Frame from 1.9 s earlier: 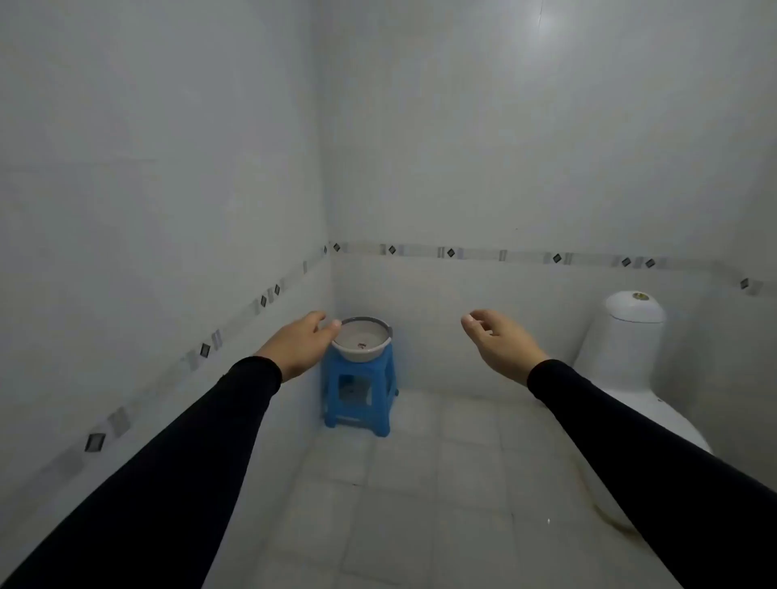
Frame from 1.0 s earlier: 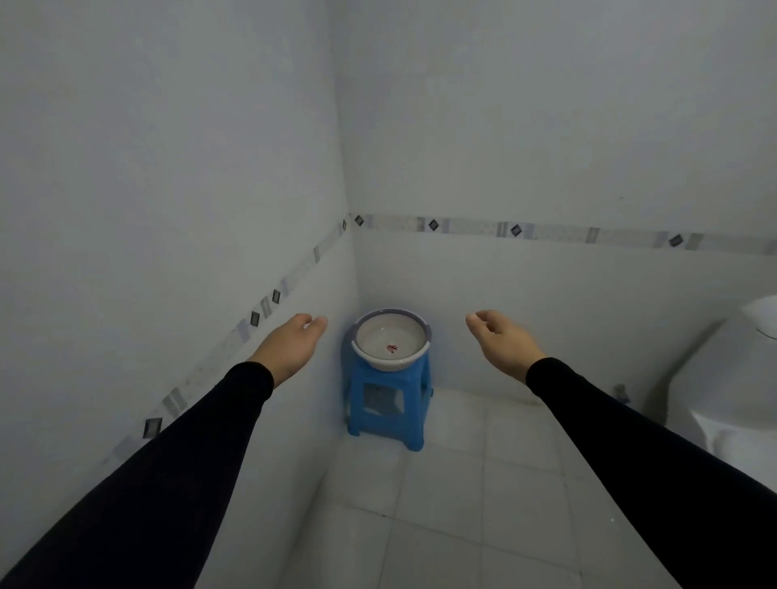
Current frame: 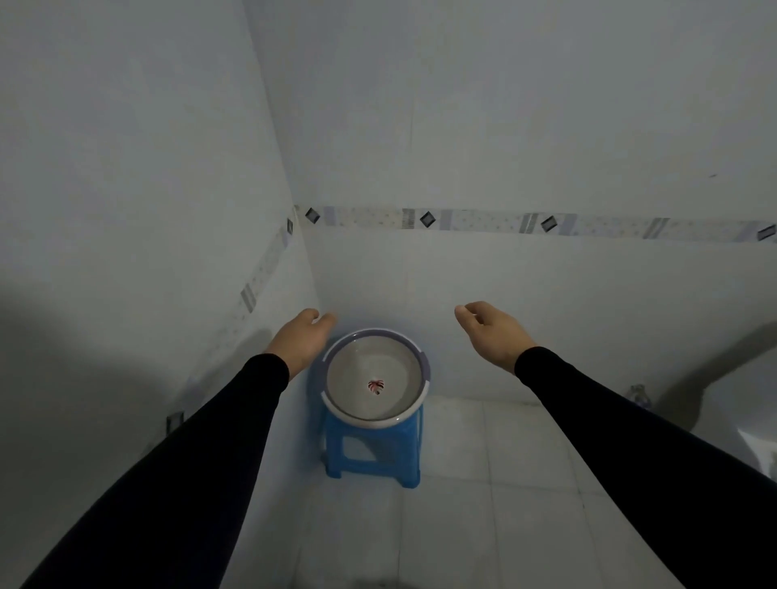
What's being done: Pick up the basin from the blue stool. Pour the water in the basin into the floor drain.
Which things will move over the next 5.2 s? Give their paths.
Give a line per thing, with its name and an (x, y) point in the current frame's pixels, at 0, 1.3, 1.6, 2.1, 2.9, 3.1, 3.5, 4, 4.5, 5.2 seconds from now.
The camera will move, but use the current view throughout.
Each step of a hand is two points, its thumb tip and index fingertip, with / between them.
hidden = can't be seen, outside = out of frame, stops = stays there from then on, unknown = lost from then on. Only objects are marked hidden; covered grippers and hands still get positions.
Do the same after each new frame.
white basin with purple rim: (375, 378) (375, 376) (375, 385) (385, 364) (498, 310) (551, 328) (772, 485) outside hidden hidden
left hand: (331, 312)/(315, 309) (326, 353)/(324, 366) (324, 361)/(318, 378) (333, 331)/(327, 349) (447, 241)/(439, 265) (507, 242)/(489, 265) (728, 330)/(684, 355) outside unknown
right hand: (457, 307)/(462, 312) (419, 344)/(429, 352) (421, 355)/(427, 369) (434, 334)/(442, 351) (597, 295)/(592, 323) (680, 332)/(665, 365) outside unknown

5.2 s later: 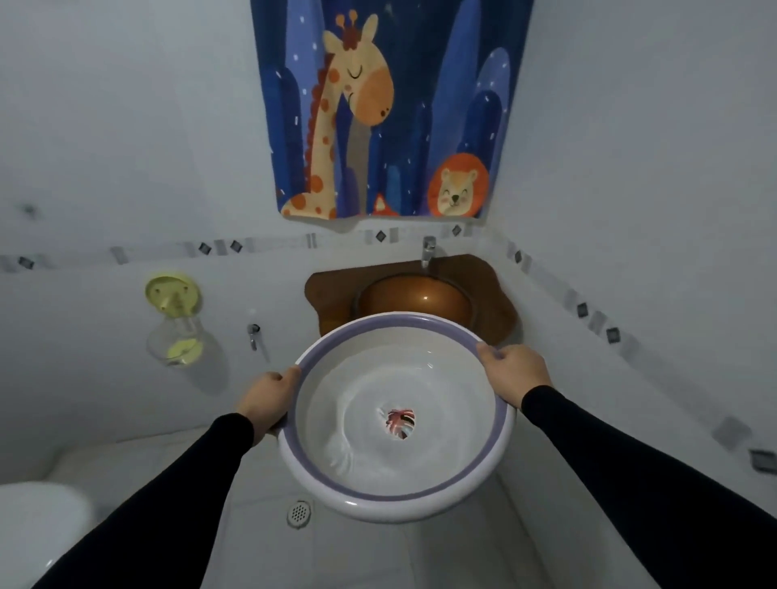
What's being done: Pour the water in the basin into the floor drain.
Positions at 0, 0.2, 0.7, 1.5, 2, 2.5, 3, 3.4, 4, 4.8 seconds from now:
white basin with purple rim: (397, 415) (382, 374) (302, 338) (201, 357) (208, 410) (248, 462) (267, 481) stops
left hand: (295, 364)/(300, 398) (283, 347)/(286, 381) (202, 334)/(211, 366) (94, 381)/(112, 405) (129, 436)/(141, 455) (191, 484)/(200, 498) (218, 504)/(227, 515) (223, 505)/(230, 516) (226, 501)/(231, 512) (227, 500)/(232, 509)
right hand: (485, 341)/(494, 377) (447, 299)/(459, 328) (343, 271)/(360, 288) (227, 304)/(244, 316) (235, 361)/(250, 370) (267, 416)/(276, 422) (282, 438)/(292, 444) (285, 440)/(294, 446) stops

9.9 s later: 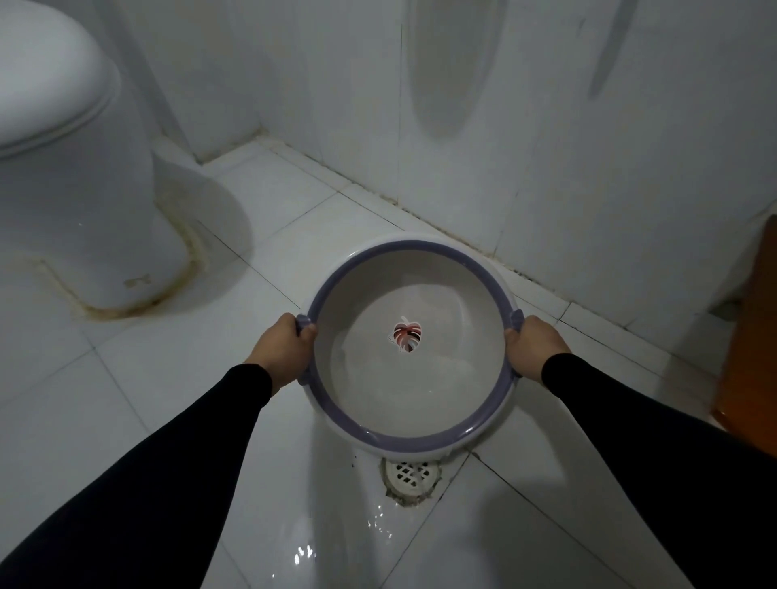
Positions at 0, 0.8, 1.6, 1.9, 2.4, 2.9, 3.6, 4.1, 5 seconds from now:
left hand: (310, 321)/(303, 335) (308, 323)/(301, 337) (307, 326)/(299, 338) (306, 326)/(298, 340) (307, 325)/(299, 339) (309, 327)/(300, 338) (309, 333)/(300, 344) (312, 336)/(301, 347) (312, 346)/(294, 354)
right hand: (512, 324)/(521, 332) (510, 330)/(521, 336) (508, 333)/(521, 339) (509, 332)/(522, 338) (511, 332)/(523, 337) (512, 333)/(524, 338) (513, 338)/(524, 342) (513, 343)/(525, 341) (514, 358)/(522, 360)

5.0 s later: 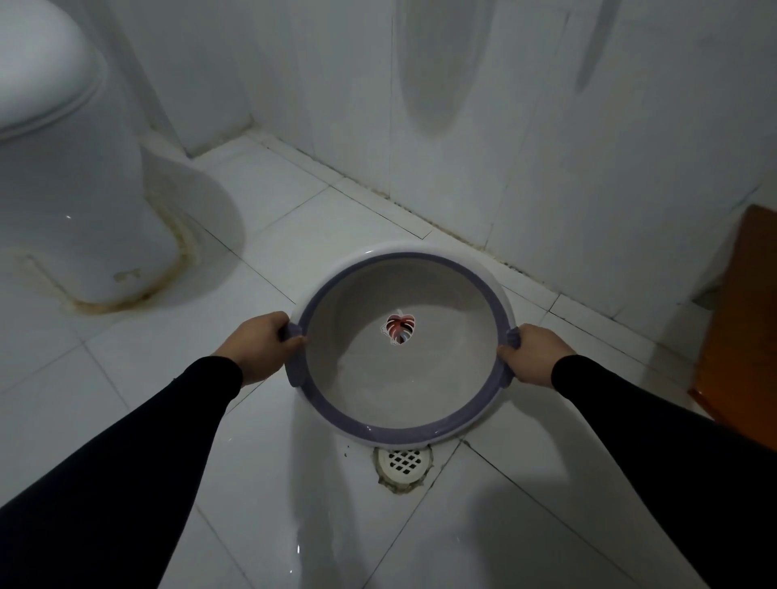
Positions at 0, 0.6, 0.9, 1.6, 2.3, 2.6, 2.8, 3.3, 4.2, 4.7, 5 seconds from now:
left hand: (304, 336)/(286, 344) (304, 342)/(286, 349) (305, 344)/(290, 350) (307, 352)/(300, 360) (306, 359)/(299, 363) (304, 357)/(295, 362) (303, 357)/(295, 362) (303, 358)/(293, 364) stops
right hand: (504, 346)/(512, 348) (503, 354)/(512, 359) (503, 365)/(509, 369) (503, 382)/(510, 382) (509, 380)/(514, 376) (509, 378)/(514, 375) (510, 378)/(514, 375) (511, 377)/(516, 374) stops

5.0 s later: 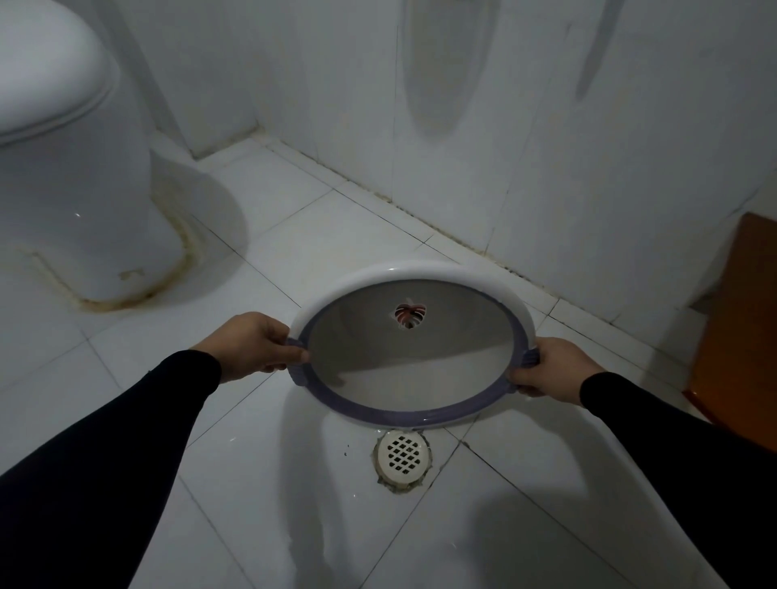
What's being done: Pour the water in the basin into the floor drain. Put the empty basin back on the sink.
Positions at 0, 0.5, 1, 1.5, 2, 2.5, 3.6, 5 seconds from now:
white basin with purple rim: (413, 342) (413, 342) (414, 340) (414, 341) (419, 344) (427, 347) (397, 326) hidden
left hand: (309, 357)/(289, 363) (308, 358)/(289, 364) (312, 357)/(292, 367) (311, 364)/(293, 370) (314, 366)/(305, 366) (321, 364)/(311, 361) (300, 314)/(293, 333) unknown
right hand: (515, 377)/(518, 375) (515, 377)/(519, 374) (515, 372)/(522, 370) (512, 370)/(519, 366) (519, 377)/(524, 373) (526, 383)/(532, 376) (490, 306)/(492, 316) unknown

